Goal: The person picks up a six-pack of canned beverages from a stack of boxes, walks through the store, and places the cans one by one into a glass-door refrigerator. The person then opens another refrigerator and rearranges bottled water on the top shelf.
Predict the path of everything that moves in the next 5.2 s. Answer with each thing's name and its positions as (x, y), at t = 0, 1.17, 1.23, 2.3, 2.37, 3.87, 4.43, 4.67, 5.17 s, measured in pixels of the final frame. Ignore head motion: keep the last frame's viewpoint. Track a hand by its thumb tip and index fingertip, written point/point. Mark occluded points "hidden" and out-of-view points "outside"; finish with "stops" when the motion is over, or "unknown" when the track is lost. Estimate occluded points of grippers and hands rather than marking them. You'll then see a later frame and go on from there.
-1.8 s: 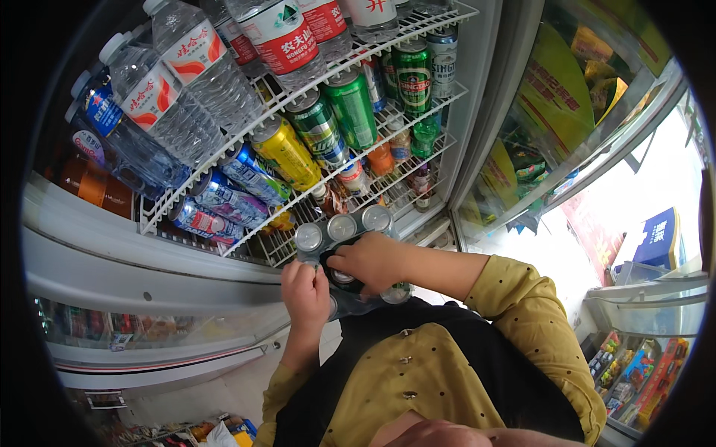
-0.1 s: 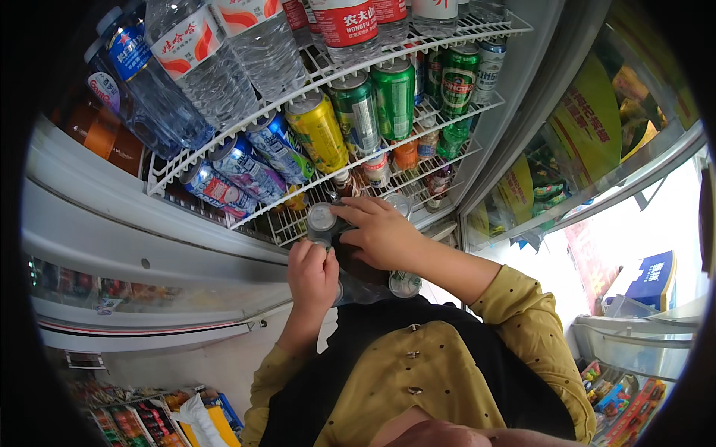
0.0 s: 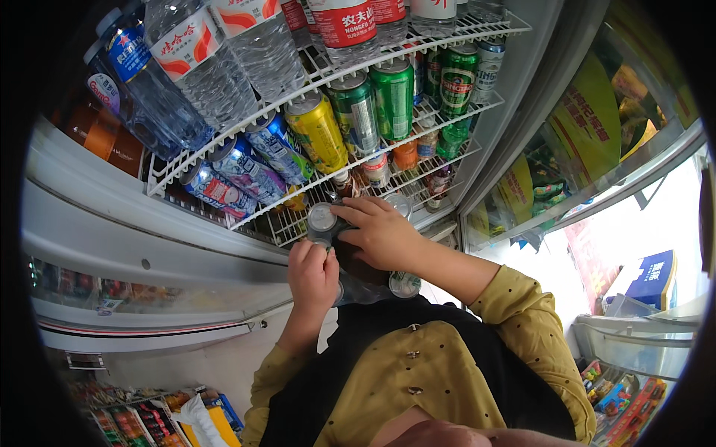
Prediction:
green and silver beer can: hidden hidden hidden (378, 136) (377, 134) (350, 102) (347, 108) stops
green and silver beer can: (322, 220) (333, 218) (333, 218) (315, 227) (315, 228) (307, 228) stops
green and silver beer can: (397, 207) (405, 210) (405, 211) (387, 214) (386, 214) stops
left hand: (332, 251)/(323, 261) (342, 250)/(333, 259) (343, 251)/(334, 259) (326, 261)/(318, 267) (326, 261)/(319, 268) (319, 263)/(311, 269) (319, 257)/(311, 264) (318, 260)/(310, 272) (318, 264)/(311, 274)
right hand: (358, 252)/(348, 238) (365, 260)/(360, 252) (366, 258)/(360, 247) (380, 153)/(393, 97) (375, 150)/(386, 96) (362, 144)/(356, 131) (343, 280)/(336, 271) (346, 286)/(330, 271) (342, 281)/(325, 263)

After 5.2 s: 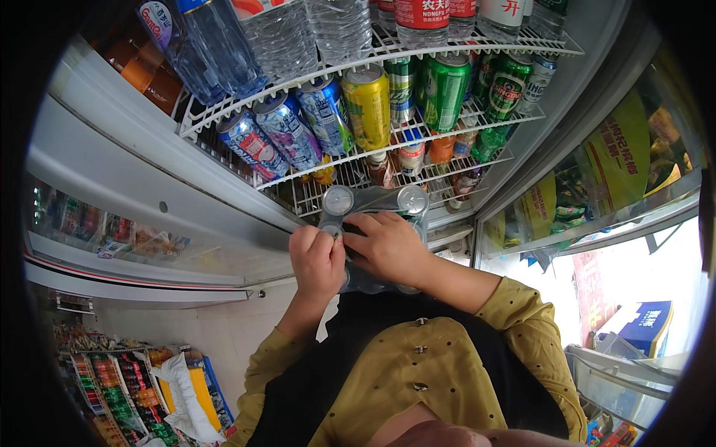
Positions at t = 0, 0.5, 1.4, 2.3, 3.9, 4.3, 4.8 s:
green and silver beer can: hidden (358, 244) (434, 107) (408, 95) (401, 86) stops
green and silver beer can: (338, 202) (338, 205) (339, 207) (343, 208) (343, 209) (346, 221) hidden
right hand: (360, 261)/(347, 239) (365, 264)/(354, 235) (425, 128)/(440, 72) (408, 140)/(419, 125) (371, 248)/(352, 225) (365, 249)/(359, 226) (367, 248)/(360, 231)

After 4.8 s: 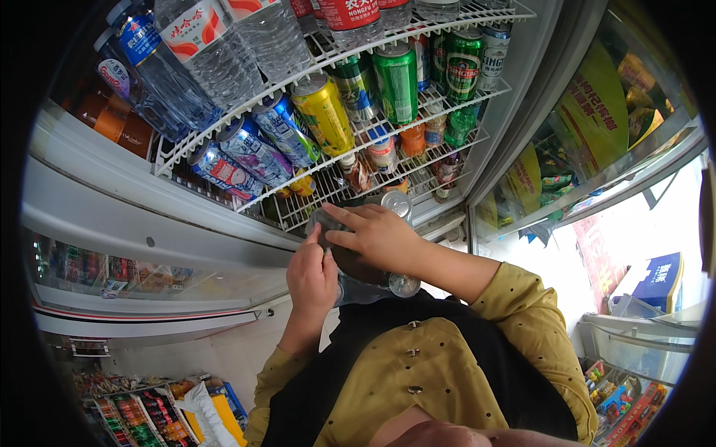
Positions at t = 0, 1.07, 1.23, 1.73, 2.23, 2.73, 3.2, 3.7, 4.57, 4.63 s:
green and silver beer can: hidden hidden (352, 247) (377, 98) (373, 102) (362, 95) (351, 89) stops
green and silver beer can: (396, 207) (392, 205) (387, 200) (388, 203) (385, 205) (385, 207) (387, 209) (394, 209) (382, 211) (382, 212)
left hand: (328, 255)/(320, 255) (323, 251)/(319, 244) (317, 252)/(313, 238) (321, 251)/(314, 253) (318, 254)/(311, 254) (318, 256)/(311, 257) (320, 258)/(314, 257) (325, 259)/(319, 259) (311, 268)/(311, 272) (309, 269)/(311, 273)
right hand: (351, 252)/(340, 236) (344, 253)/(328, 232) (378, 265)/(364, 221) (376, 118)/(384, 64) (374, 142)/(399, 92) (371, 129)/(383, 115) (366, 116)/(369, 104) (366, 281)/(362, 275) (347, 294)/(332, 279) (347, 291)/(329, 277)

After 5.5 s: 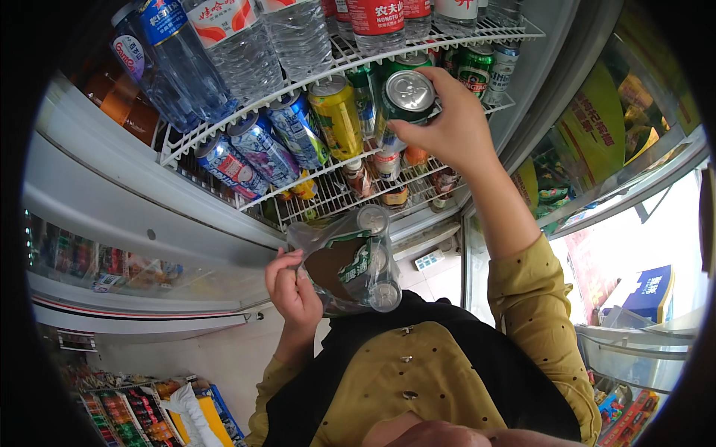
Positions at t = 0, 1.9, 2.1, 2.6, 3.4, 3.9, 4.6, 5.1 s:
green and silver beer can: (404, 106) (370, 97) (370, 97) (370, 97) (370, 97) (370, 97) (370, 97) hidden
green and silver beer can: (373, 221) (388, 229) (382, 230) (368, 231) (348, 233) (369, 201) (417, 131) (381, 103)
green and silver beer can: (373, 258) (383, 265) (381, 266) (378, 266) (352, 269) stops
left hand: (300, 273)/(301, 276) (314, 277)/(314, 279) (318, 274)/(318, 276) (317, 269)/(317, 273) (305, 265)/(307, 265) stops
right hand: (394, 122)/(415, 73) (370, 189)/(366, 161) (369, 259)/(365, 237) (379, 246)/(360, 218) (356, 246)/(347, 220) (357, 238)/(349, 229) (415, 149)/(439, 91) (381, 136)/(405, 80)

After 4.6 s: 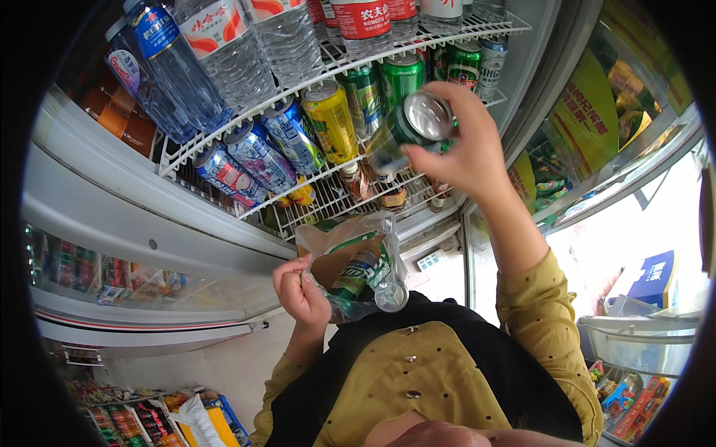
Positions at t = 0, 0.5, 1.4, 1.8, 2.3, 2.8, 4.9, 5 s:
green and silver beer can: (409, 131) (373, 106) (354, 98) (348, 95) (348, 90) hidden hidden hidden
green and silver beer can: (355, 276) (356, 276) (367, 277) (367, 278) (368, 278) (367, 278) (406, 162) (398, 112)
right hand: (408, 149)/(429, 90) (375, 138)/(396, 81) (359, 129)/(372, 84) (356, 130)/(364, 93) (347, 110)/(366, 85) (349, 101)/(349, 98) (419, 195)/(424, 122) (400, 127)/(417, 72)

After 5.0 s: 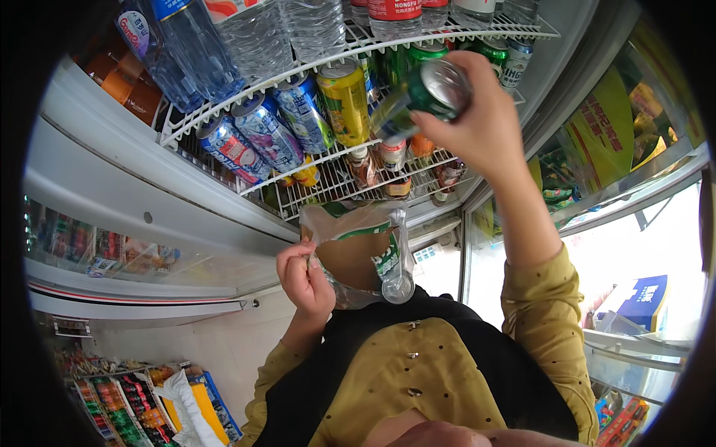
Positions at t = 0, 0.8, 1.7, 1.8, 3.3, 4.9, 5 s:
clear plastic can-pack wrapper with cardboard base: (357, 254) (354, 252) (359, 252) (360, 252) (349, 264) (272, 321) (268, 319)
green and silver beer can: (421, 101) (379, 79) (377, 87) (377, 87) (377, 87) hidden hidden
green and silver beer can: (396, 286) (395, 286) (398, 282) (399, 283) (383, 214) (401, 84) (401, 84)
glass refrigerator door: (592, 211) (592, 211) (592, 211) (592, 211) (592, 211) (576, 249) (579, 245)
left hand: (311, 259)/(313, 263) (310, 258)/(311, 264) (315, 252)/(316, 255) (314, 253)/(316, 256) (291, 258)/(297, 264) (240, 315)/(239, 317) (239, 321)/(237, 323)
right hand: (419, 116)/(444, 62) (380, 109)/(393, 104) (402, 279)/(409, 265) (405, 280)/(412, 266) (394, 231)/(398, 165) (454, 356)/(461, 356) (474, 365)/(484, 361)

